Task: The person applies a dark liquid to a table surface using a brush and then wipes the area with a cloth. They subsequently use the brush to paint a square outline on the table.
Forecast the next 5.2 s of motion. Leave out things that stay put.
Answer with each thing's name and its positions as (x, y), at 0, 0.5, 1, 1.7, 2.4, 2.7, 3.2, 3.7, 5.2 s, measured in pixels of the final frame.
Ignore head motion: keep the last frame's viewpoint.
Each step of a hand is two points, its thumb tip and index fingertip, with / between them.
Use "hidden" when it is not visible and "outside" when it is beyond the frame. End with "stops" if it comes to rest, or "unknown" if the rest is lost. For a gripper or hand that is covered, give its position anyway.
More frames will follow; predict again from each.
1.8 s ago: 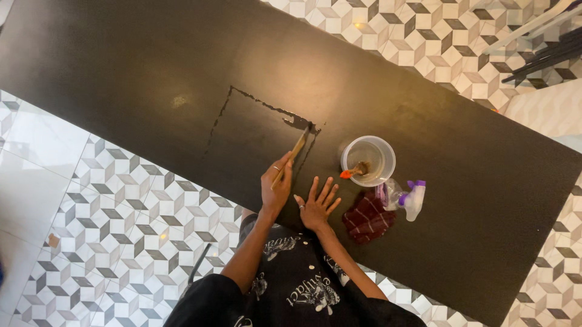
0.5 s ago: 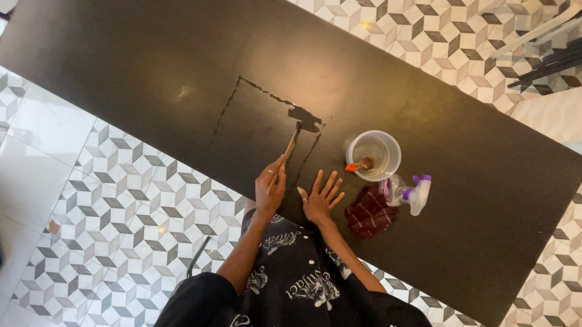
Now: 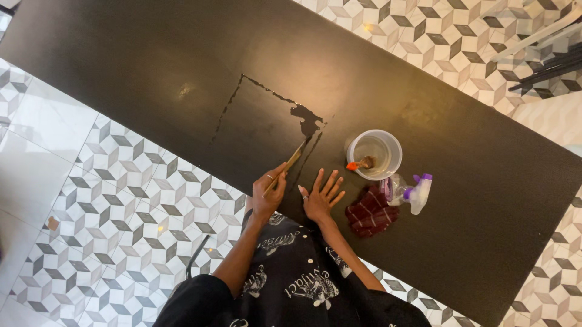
wooden-handled paintbrush: (287, 166) (280, 168) (283, 180) (281, 190) (274, 204) (269, 209) (262, 220) (255, 232) (248, 234)
left hand: (282, 173)/(283, 162) (277, 179)/(277, 168) (278, 187)/(279, 177) (276, 198)/(278, 188) (269, 215)/(271, 204) (263, 219)/(264, 208) (258, 227)/(259, 216) (248, 238)/(251, 228) (247, 243)/(248, 232)

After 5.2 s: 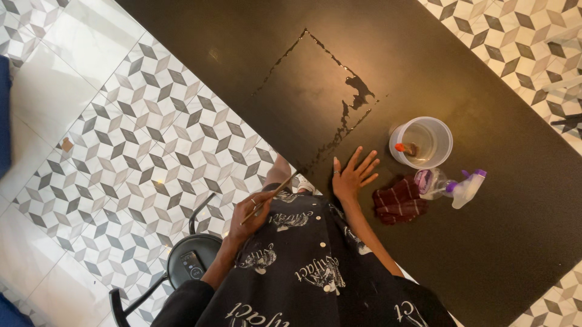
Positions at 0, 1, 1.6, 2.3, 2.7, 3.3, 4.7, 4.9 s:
wooden-handled paintbrush: (273, 194) (234, 145) (238, 135) (250, 128) (252, 119) (261, 106) (279, 77) (282, 74)
left hand: (270, 202)/(273, 193) (232, 150)/(232, 142) (237, 142)/(238, 133) (246, 132)/(247, 125) (250, 125)/(252, 117) (259, 113)/(261, 105) (278, 82)/(278, 75) (280, 79)/(280, 71)
right hand: (336, 160)/(362, 147) (346, 166)/(362, 154) stops

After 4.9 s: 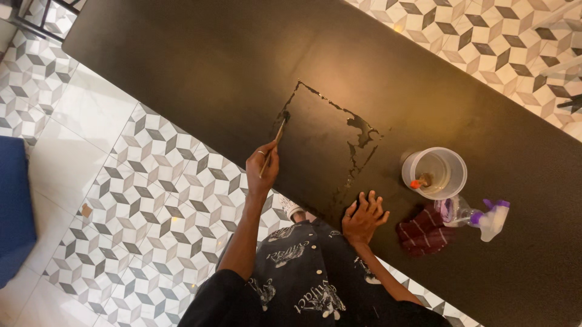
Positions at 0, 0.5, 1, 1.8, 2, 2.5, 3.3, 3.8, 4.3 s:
wooden-handled paintbrush: (275, 144) (279, 136) (283, 128) (291, 114) (291, 114) (307, 123) (296, 132) (286, 136) (283, 144)
left hand: (274, 150)/(273, 142) (278, 141)/(277, 133) (283, 134)/(282, 126) (291, 120)/(291, 112) (290, 120)/(290, 111) (305, 128)/(306, 121) (293, 137)/(293, 129) (285, 139)/(285, 133) (281, 150)/(282, 144)

